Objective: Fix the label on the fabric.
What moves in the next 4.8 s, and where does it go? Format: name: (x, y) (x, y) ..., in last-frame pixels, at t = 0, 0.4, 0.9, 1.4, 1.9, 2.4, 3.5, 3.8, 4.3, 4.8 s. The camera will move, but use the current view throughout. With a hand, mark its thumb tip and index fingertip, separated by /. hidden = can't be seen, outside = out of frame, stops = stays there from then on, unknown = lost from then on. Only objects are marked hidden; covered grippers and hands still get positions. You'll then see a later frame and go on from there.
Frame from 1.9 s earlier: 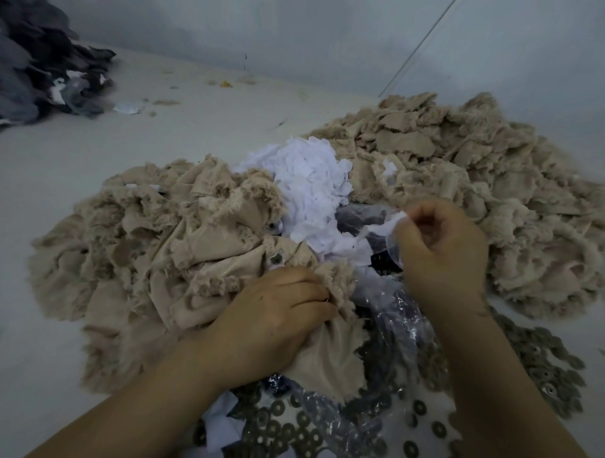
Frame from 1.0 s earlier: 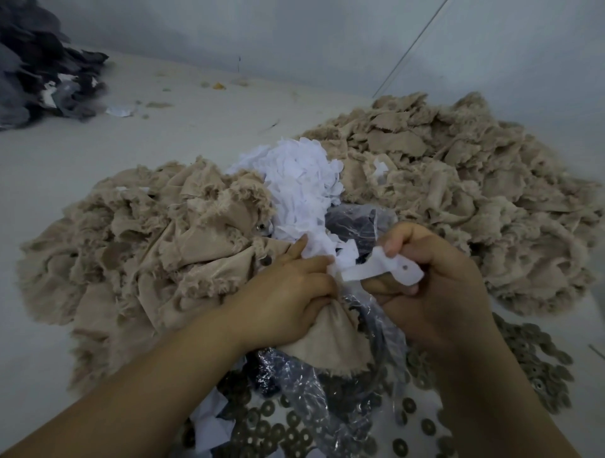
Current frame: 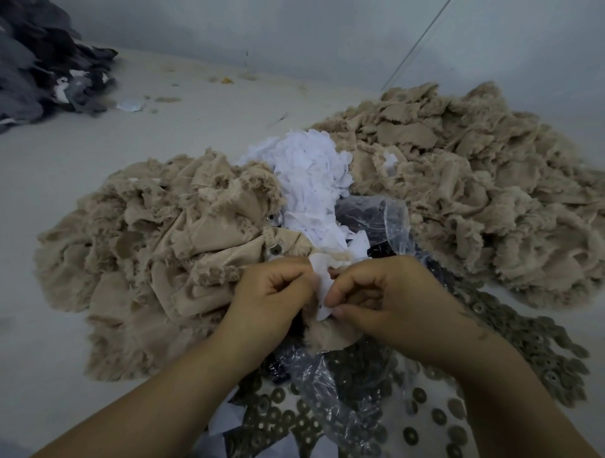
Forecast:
beige frayed fabric piece: (329, 326) (331, 328) (331, 334) (337, 325) (336, 325) (327, 327) (333, 326) (339, 327) (342, 334) (341, 323)
white label strip: (322, 283) (331, 288) (344, 281) (350, 247) (358, 235) (320, 257) (350, 269) (348, 285) (340, 282) (337, 285)
left hand: (313, 273)/(320, 294) (325, 282)/(335, 281) (342, 297)/(340, 290) (327, 280)/(333, 286) (335, 275)/(335, 280) (329, 279)/(332, 285) (325, 285)/(329, 291) (333, 296)/(336, 284) (344, 291)/(341, 289) (324, 277)/(329, 293)
right hand: (330, 309)/(325, 306) (327, 276)/(322, 229) (339, 267)/(342, 267) (365, 239)/(341, 241) (354, 252)/(342, 215) (322, 264)/(317, 238) (357, 245)/(349, 240) (349, 252)/(348, 260) (341, 265)/(353, 280) (354, 260)/(357, 267)

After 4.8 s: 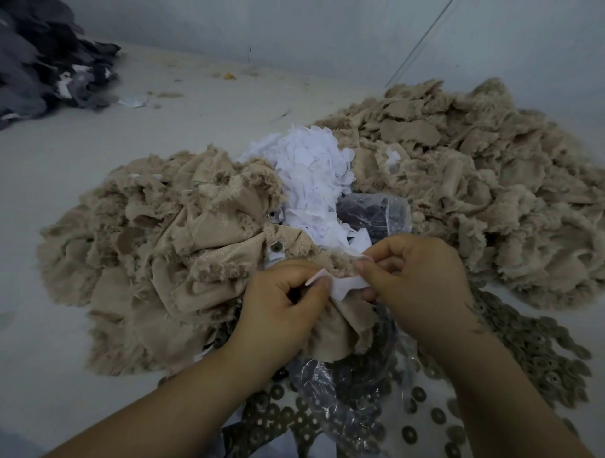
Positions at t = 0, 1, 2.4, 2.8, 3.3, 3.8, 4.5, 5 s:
beige frayed fabric piece: (340, 321) (343, 319) (336, 331) (331, 329) (334, 327) (334, 324) (334, 307) (326, 311)
white label strip: (337, 282) (347, 283) (345, 312) (354, 322) (352, 310) (357, 312) (351, 279) (344, 288)
left hand: (324, 275)/(329, 291) (332, 298)/(334, 274) (330, 305)/(332, 281) (327, 301)/(336, 282) (329, 292)/(325, 280) (331, 288)/(328, 272) (312, 273)/(319, 263) (301, 275)/(312, 266)
right hand: (354, 258)/(358, 265) (344, 269)/(341, 267) (338, 305)/(338, 299) (337, 308)/(339, 299) (339, 295)/(340, 294) (340, 287)/(333, 291) (404, 321)/(401, 332) (428, 330)/(431, 339)

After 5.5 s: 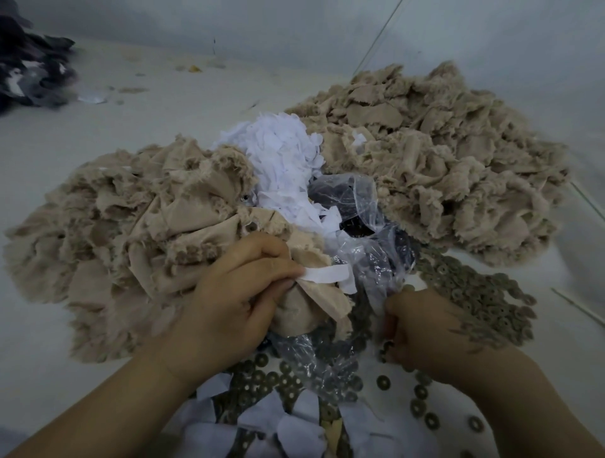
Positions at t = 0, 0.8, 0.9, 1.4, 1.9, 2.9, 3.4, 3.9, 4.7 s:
beige frayed fabric piece: (310, 297) (319, 305) (318, 305) (319, 305) (318, 311) (308, 303) (313, 304) (323, 292) (324, 275)
white label strip: (327, 275) (338, 284) (337, 285) (339, 290) (337, 289) (297, 264) (302, 263) (339, 270) (332, 300)
left hand: (288, 266)/(299, 258) (298, 273)/(308, 266) (299, 275)/(309, 266) (301, 279)/(312, 273) (305, 272)/(310, 264) (303, 259)/(313, 238) (299, 258)/(297, 256) (296, 259)/(296, 244) (327, 248)/(295, 267)
right hand: (381, 348)/(381, 334) (367, 340)/(382, 340) (365, 337)/(382, 336) (384, 285)/(389, 287) (317, 253)/(303, 250) (311, 258)/(310, 239) (313, 256)/(309, 247) (345, 223)/(352, 263) (327, 257)/(307, 250)

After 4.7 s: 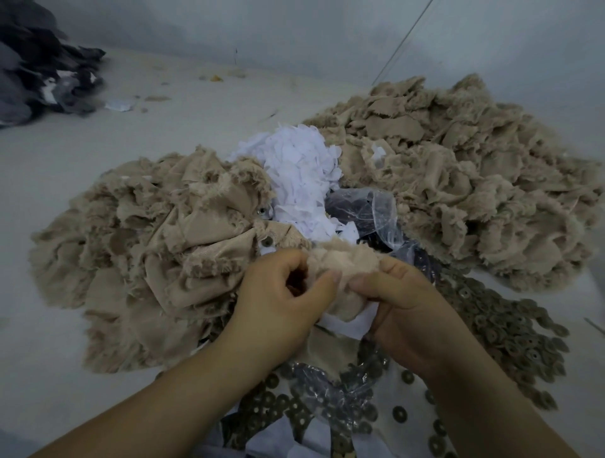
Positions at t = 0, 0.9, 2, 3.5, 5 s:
beige frayed fabric piece: (340, 297) (346, 296) (346, 287) (344, 304) (330, 314)
white label strip: (348, 325) (338, 358) (329, 350) (357, 291) (332, 292)
small olive washer: hidden (337, 311) (333, 298) hidden hidden
left hand: (345, 270)/(311, 287) (322, 266)/(326, 294) (323, 261)/(327, 281) (348, 283)/(329, 310) (352, 267)/(344, 270)
right hand: (345, 279)/(323, 269) (340, 269)/(316, 280) (342, 267)/(315, 254) (350, 261)/(321, 273) (337, 264)/(312, 267)

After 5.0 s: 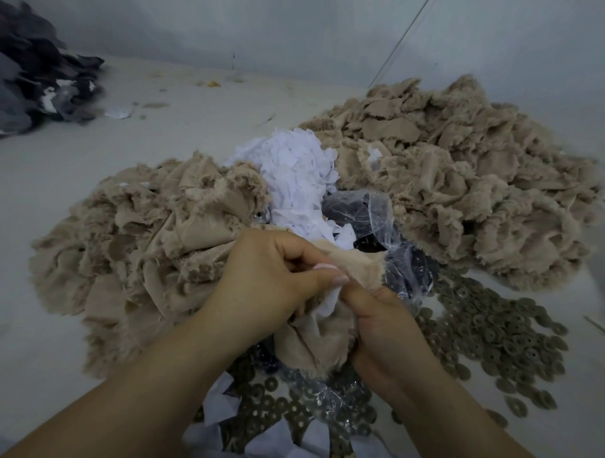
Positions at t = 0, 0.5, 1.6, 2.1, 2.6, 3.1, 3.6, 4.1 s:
beige frayed fabric piece: (326, 316) (334, 318) (326, 307) (327, 304) (333, 307) (344, 307) (361, 304) (345, 302)
white label strip: (328, 295) (330, 298) (305, 293) (308, 294) (316, 297) (322, 300) (335, 315) (327, 305)
left hand: (347, 269)/(339, 272) (324, 264)/(309, 272) (307, 265)/(302, 279) (310, 267)/(303, 280) (316, 271)/(308, 283) (324, 275)/(316, 283) (346, 292)/(326, 284) (334, 280)/(315, 284)

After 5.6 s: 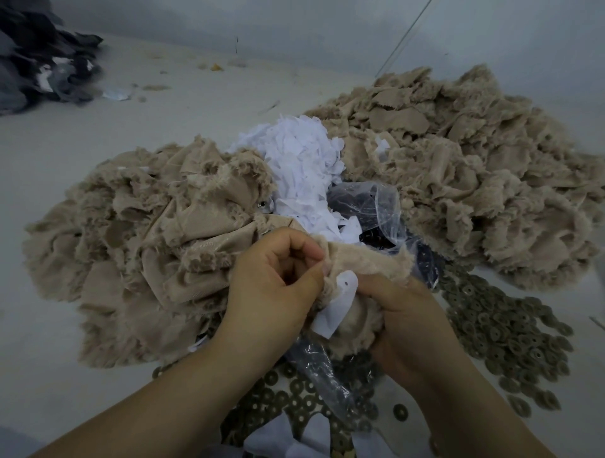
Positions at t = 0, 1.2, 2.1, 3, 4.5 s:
beige frayed fabric piece: (357, 297) (359, 292) (349, 285) (363, 285) (362, 287)
white label strip: (336, 304) (347, 296) (328, 280) (334, 295) (340, 312)
left hand: (327, 264)/(325, 262) (331, 269)/(335, 282) (322, 255)/(325, 260) (338, 268)/(342, 272) (337, 274)/(342, 284)
right hand: (350, 278)/(331, 273) (354, 264)/(334, 257) (349, 283)/(321, 257) (346, 281)/(337, 273) (352, 272)/(351, 260)

